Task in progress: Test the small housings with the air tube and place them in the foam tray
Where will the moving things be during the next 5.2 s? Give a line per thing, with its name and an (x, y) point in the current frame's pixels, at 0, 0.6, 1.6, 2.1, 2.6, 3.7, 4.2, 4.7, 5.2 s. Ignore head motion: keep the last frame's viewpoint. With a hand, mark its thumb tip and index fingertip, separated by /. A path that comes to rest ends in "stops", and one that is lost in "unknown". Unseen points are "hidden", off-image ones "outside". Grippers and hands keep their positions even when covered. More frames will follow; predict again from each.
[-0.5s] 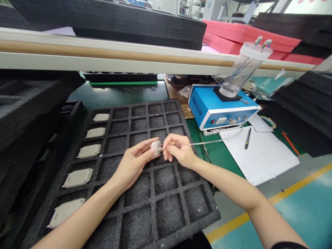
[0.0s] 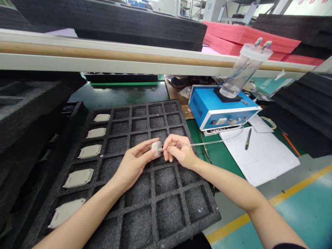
beige housing: (157, 148) (157, 148) outside outside outside outside outside outside hidden
purple housing: hidden hidden hidden hidden hidden hidden hidden outside (154, 144)
clear air tube: (213, 142) (213, 142) (200, 143) (211, 143) (212, 161) (215, 154) (201, 146) (206, 147) (218, 149)
left hand: (158, 149)/(159, 140) (158, 149)/(159, 140) outside outside/(26, 247) outside unknown
right hand: (167, 150)/(166, 150) (167, 150)/(166, 150) (171, 141)/(169, 141) (173, 139)/(172, 138) (173, 157)/(173, 155) (167, 150)/(170, 149) (171, 138)/(172, 137) (170, 141)/(169, 140) (173, 143)/(173, 145)

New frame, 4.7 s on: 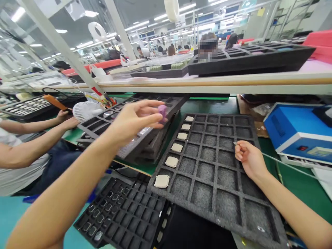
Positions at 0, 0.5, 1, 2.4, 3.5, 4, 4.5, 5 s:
purple housing: (162, 113) (225, 144) (222, 145) (226, 148) (228, 150) stops
clear air tube: (284, 164) (304, 170) (289, 164) (272, 158) (262, 155) (262, 156) (261, 155) (278, 159)
left hand: (161, 117)/(162, 108) (224, 141)/(228, 138) (225, 145)/(223, 144) (227, 148)/(232, 142) (229, 149)/(233, 143) stops
right hand: (241, 145)/(240, 145) (244, 147)/(243, 149) (244, 147)/(243, 149) (238, 149)/(238, 151) (236, 147)/(236, 153) (236, 146)/(237, 153) (236, 146)/(236, 154) (237, 151)/(236, 153)

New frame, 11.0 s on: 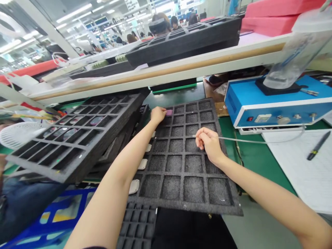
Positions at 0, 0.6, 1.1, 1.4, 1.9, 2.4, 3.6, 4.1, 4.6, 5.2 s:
purple housing: (96, 120) (96, 120) (95, 120) (144, 136) (187, 137) (181, 138) (187, 139) stops
clear air tube: (254, 142) (229, 141) (234, 140) (237, 142) (235, 142) (228, 140) (219, 138) stops
left hand: (171, 107)/(170, 106) (79, 109)/(81, 112) (98, 113)/(90, 116) (141, 142)/(148, 121) (183, 139)/(189, 130) (182, 135)/(187, 133) (187, 138)/(193, 130) stops

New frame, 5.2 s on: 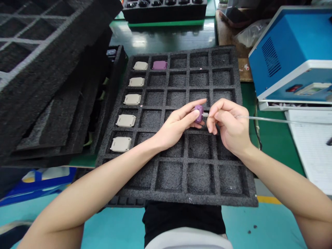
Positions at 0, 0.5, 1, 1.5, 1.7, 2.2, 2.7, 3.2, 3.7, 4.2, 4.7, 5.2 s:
clear air tube: (270, 120) (274, 119) (303, 120) stops

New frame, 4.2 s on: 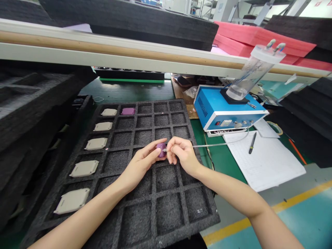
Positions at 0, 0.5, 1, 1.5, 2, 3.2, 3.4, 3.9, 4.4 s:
purple housing: (161, 150) (161, 150) (161, 150) (161, 150) (161, 151) outside (167, 9) hidden hidden
clear air tube: (216, 145) (216, 145) (216, 145) (216, 145) (216, 145) (221, 146) (222, 147) (224, 146) (227, 145)
left hand: (161, 148)/(167, 140) (162, 148)/(168, 140) (162, 148)/(168, 140) (162, 148)/(167, 141) (162, 149)/(167, 141) outside outside/(168, 1) outside (135, 107)/(131, 107)
right hand: (171, 149)/(169, 152) (171, 150)/(169, 152) (171, 150)/(169, 152) (171, 149)/(169, 152) (171, 149)/(169, 152) (172, 141)/(169, 144) (171, 140)/(168, 144) (170, 140)/(167, 145) (173, 143)/(171, 146)

